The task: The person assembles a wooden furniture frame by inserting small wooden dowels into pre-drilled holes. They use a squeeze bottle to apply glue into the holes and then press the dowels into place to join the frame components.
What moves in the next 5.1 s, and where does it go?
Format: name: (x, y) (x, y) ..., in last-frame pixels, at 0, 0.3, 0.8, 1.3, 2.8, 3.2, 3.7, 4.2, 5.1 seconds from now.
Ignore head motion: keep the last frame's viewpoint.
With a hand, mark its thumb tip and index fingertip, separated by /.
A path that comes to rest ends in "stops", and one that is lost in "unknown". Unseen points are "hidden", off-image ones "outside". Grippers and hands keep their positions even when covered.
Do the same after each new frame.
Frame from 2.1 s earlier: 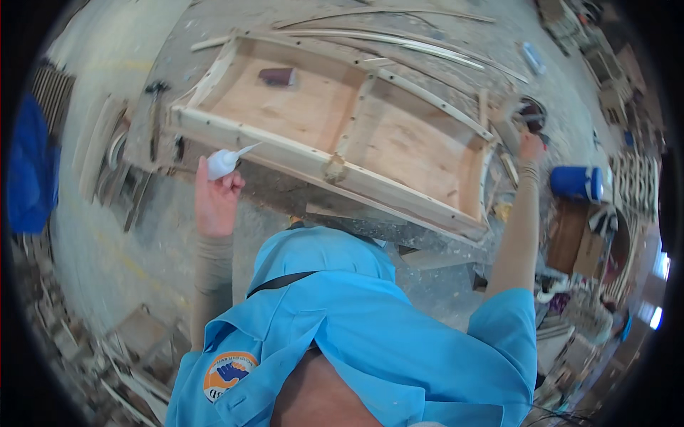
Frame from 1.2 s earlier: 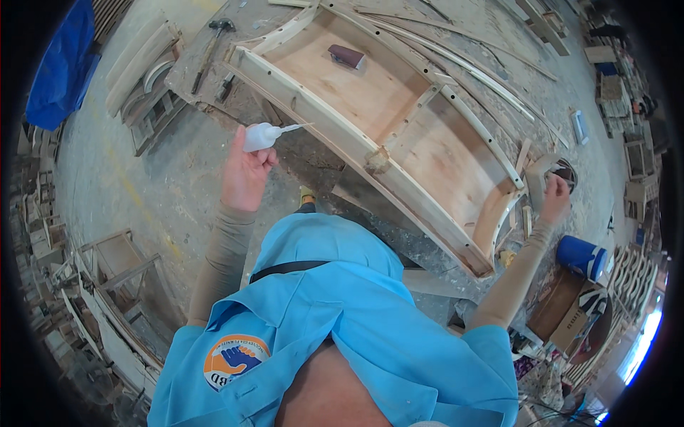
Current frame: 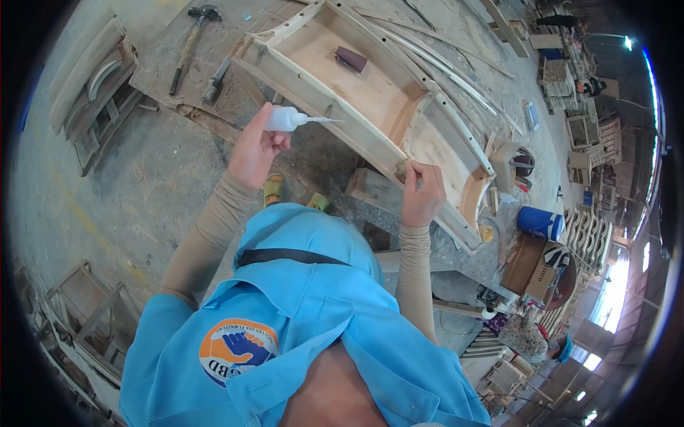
white glue squeeze bottle: (284, 120) (288, 115) (302, 113) (337, 138) (390, 188) (378, 188) (377, 192) (387, 192) (383, 190)
left hand: (265, 105)/(287, 114) (268, 102)/(290, 110) (296, 115)/(297, 107) (348, 153)/(345, 129) (393, 197)/(392, 179) (383, 196)/(381, 178) (382, 199)/(381, 181) (389, 196)/(390, 180) (386, 196)/(388, 179)
right hand: (410, 166)/(412, 164) (410, 168)/(412, 163) (413, 177)/(419, 159) (413, 178)/(413, 146) (405, 185)/(394, 145) stops

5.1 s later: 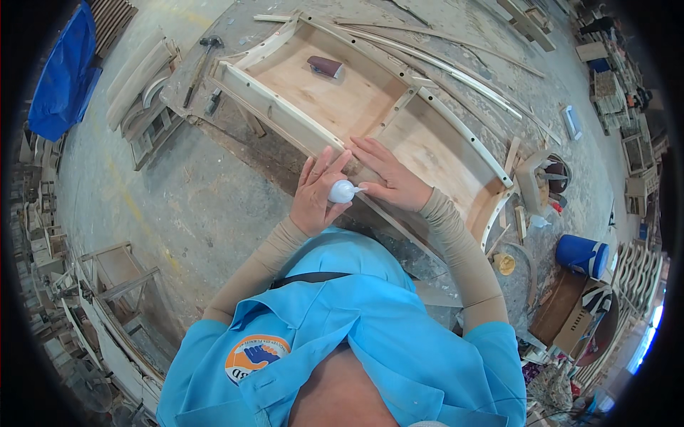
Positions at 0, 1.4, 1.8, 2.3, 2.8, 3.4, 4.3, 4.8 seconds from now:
white glue squeeze bottle: (342, 192) (345, 197) (351, 205) (350, 200) (348, 198) hidden hidden (336, 190)
left hand: (349, 200)/(345, 180) (350, 203)/(346, 183) (356, 212)/(353, 192) (357, 208)/(352, 186) (354, 204)/(349, 184) unknown

